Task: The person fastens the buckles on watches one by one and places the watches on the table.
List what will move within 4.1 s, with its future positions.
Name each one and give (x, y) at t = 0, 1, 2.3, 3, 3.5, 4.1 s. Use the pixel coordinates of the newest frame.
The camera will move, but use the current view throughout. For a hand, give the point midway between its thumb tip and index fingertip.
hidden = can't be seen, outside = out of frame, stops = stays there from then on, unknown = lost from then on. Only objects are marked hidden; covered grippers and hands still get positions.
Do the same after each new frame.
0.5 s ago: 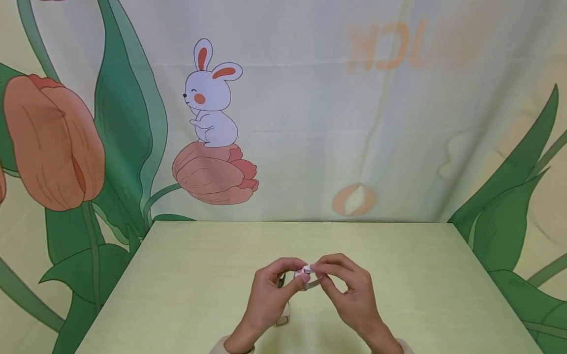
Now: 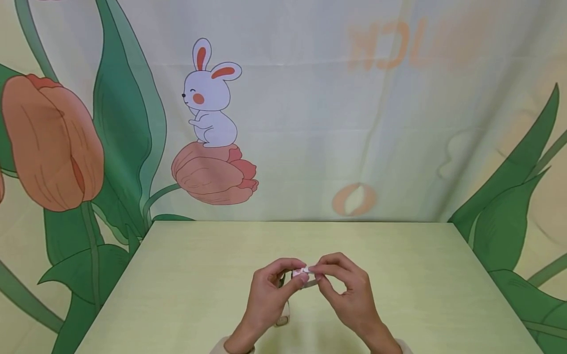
white-strap watch: (305, 277) (309, 274) (314, 264) (324, 260) (325, 266) (325, 271)
left hand: (298, 260) (296, 257) (300, 249) (308, 248) (309, 254) (309, 260)
right hand: (305, 262) (308, 258) (310, 248) (317, 245) (319, 250) (319, 255)

